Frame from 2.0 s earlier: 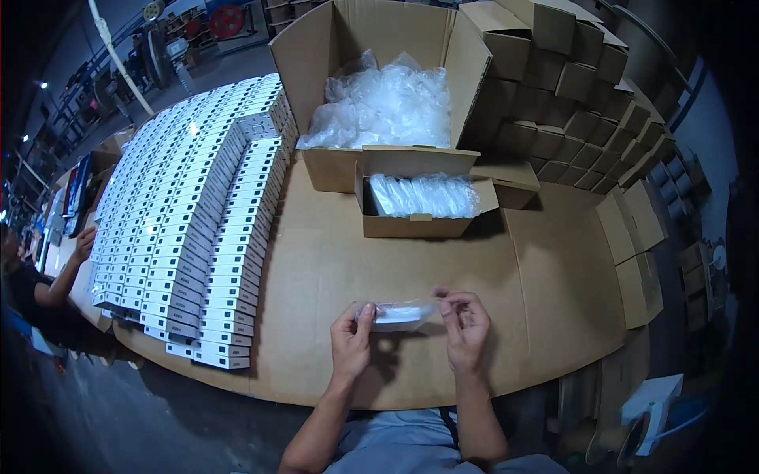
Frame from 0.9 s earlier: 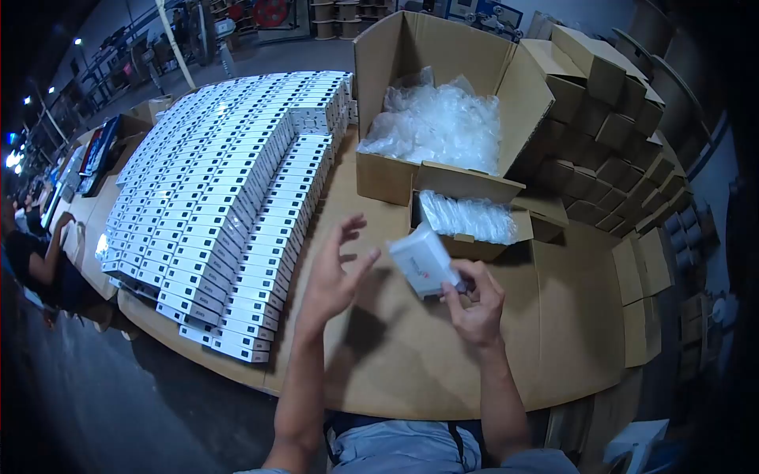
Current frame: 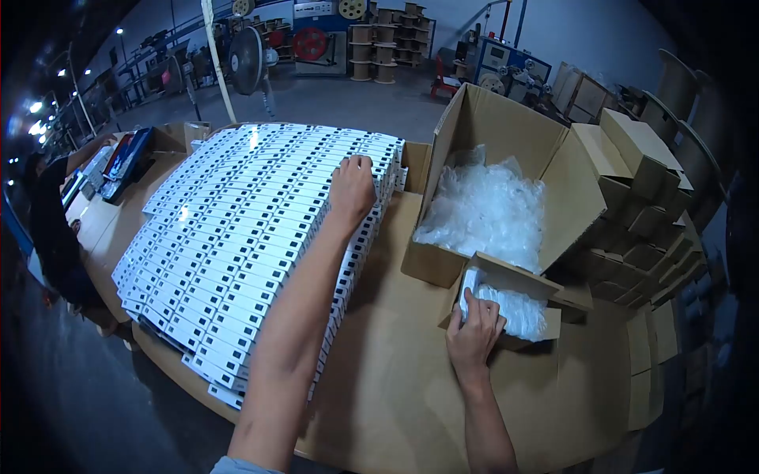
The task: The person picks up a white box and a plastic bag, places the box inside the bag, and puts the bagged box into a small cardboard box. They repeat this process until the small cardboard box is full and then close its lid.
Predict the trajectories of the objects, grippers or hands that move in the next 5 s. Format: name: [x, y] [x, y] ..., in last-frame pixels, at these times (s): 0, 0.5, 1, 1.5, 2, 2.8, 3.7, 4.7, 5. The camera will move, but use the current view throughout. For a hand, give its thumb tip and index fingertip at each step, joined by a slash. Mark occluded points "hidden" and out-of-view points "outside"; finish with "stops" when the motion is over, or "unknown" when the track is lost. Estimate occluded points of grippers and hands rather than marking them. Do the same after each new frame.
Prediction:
white box with a logo: hidden [354, 176] [394, 222] [529, 333] [545, 334] [510, 374] [508, 397] [492, 402] [482, 420]
clear plastic bag: hidden hidden hidden hidden [496, 208] [486, 371] [482, 390] [487, 403] [485, 403]
left hand: [364, 178]/[365, 168] [362, 185]/[365, 179] [378, 252]/[371, 228] [516, 346]/[523, 317] [508, 189]/[495, 189] [470, 366]/[456, 353] [462, 394]/[454, 359] [494, 415]/[490, 406] [490, 393]/[484, 385]
right hand: [460, 310]/[469, 291] [450, 330]/[460, 311] [451, 338]/[464, 306] [533, 333]/[531, 324] [546, 344]/[543, 338] [510, 379]/[501, 384] [510, 402]/[503, 407] [484, 415]/[491, 409] [484, 422]/[482, 421]

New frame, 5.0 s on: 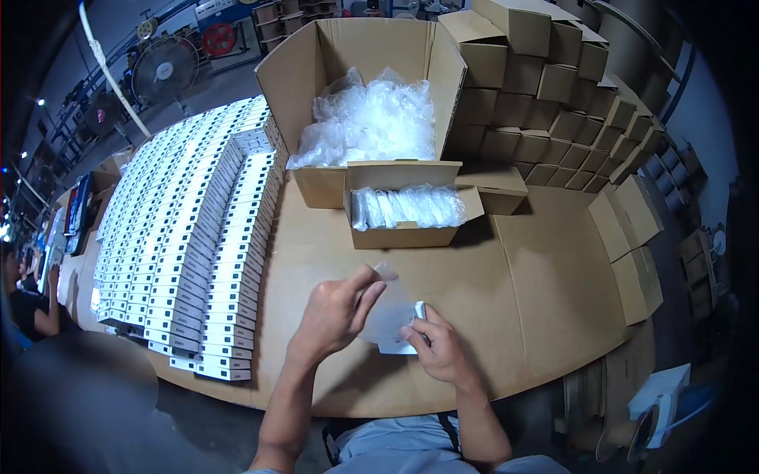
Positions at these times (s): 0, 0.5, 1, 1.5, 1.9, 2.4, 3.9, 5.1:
white box with a logo: [402, 331] [397, 334] [447, 278] [408, 288] [407, 304] [391, 312] [378, 326] [375, 322]
clear plastic bag: [389, 308] [374, 305] [382, 332] [385, 343] [385, 341] [388, 343] [378, 324] [375, 324]
left hand: [380, 292]/[374, 285] [283, 269]/[299, 243] [391, 349]/[376, 324] [394, 351]/[383, 329] [395, 351]/[383, 326] [386, 338]/[382, 324] [366, 328]/[366, 314] [367, 321]/[369, 311]
right hand: [403, 333]/[404, 332] [407, 328]/[404, 341] [465, 287]/[475, 256] [426, 303]/[452, 287] [428, 303]/[447, 289] [404, 299]/[413, 291] [389, 332]/[389, 319] [393, 325]/[386, 308]

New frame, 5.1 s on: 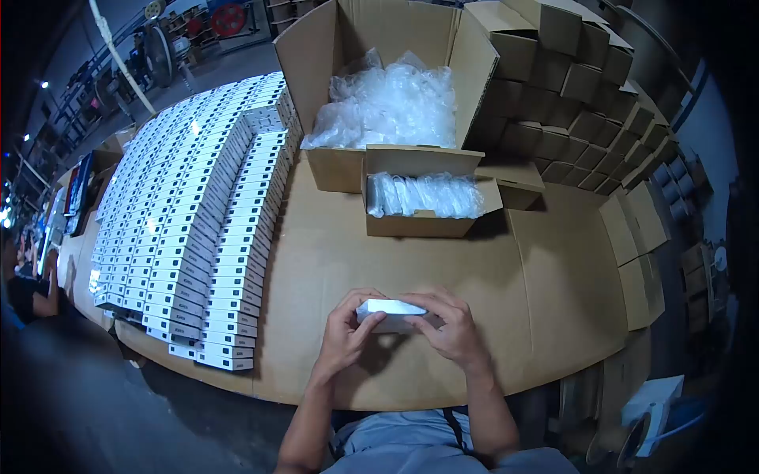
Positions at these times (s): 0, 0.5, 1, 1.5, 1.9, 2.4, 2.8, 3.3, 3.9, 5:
white box with a logo: [390, 314] [393, 189] [375, 183] [379, 185] hidden hidden hidden hidden hidden hidden
clear plastic bag: [390, 316] [393, 189] [375, 183] [379, 185] hidden hidden hidden hidden hidden hidden
small cardboard box with a lid: [423, 197] [423, 197] [423, 197] [423, 197] [423, 197] [423, 198] [432, 275] [429, 274] [431, 273] [425, 275]
left hand: [382, 313]/[383, 302] [357, 237]/[352, 203] [342, 211]/[348, 191] [327, 193]/[333, 142] [343, 179]/[338, 163] [362, 198]/[363, 200] [375, 278]/[352, 240] [386, 223]/[375, 207] [409, 312]/[361, 232] [421, 284]/[362, 220]
right hand: [409, 318]/[404, 300] [402, 215]/[413, 192] [379, 205]/[384, 180] [362, 225]/[376, 185] [365, 239]/[381, 187] [491, 186]/[486, 191] [505, 268]/[499, 269] [503, 275]/[498, 273] [451, 311]/[488, 263] [422, 304]/[470, 257]

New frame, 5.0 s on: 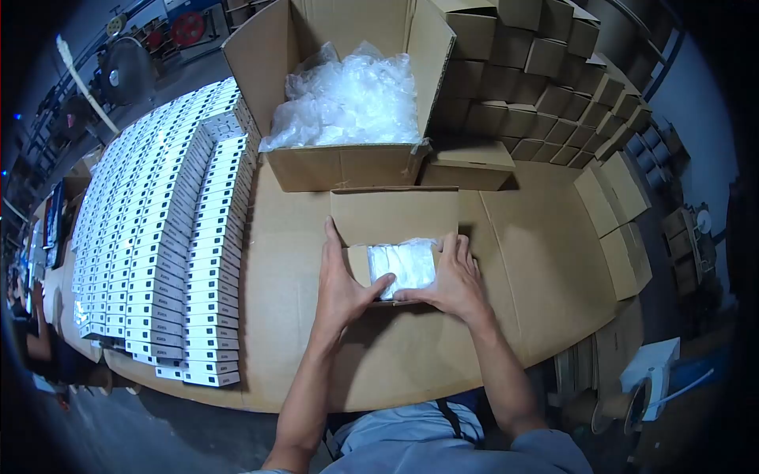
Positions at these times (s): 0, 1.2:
left hand: [394, 278]/[326, 218] [370, 310]/[357, 268]
right hand: [399, 298]/[443, 244] [417, 309]/[427, 299]

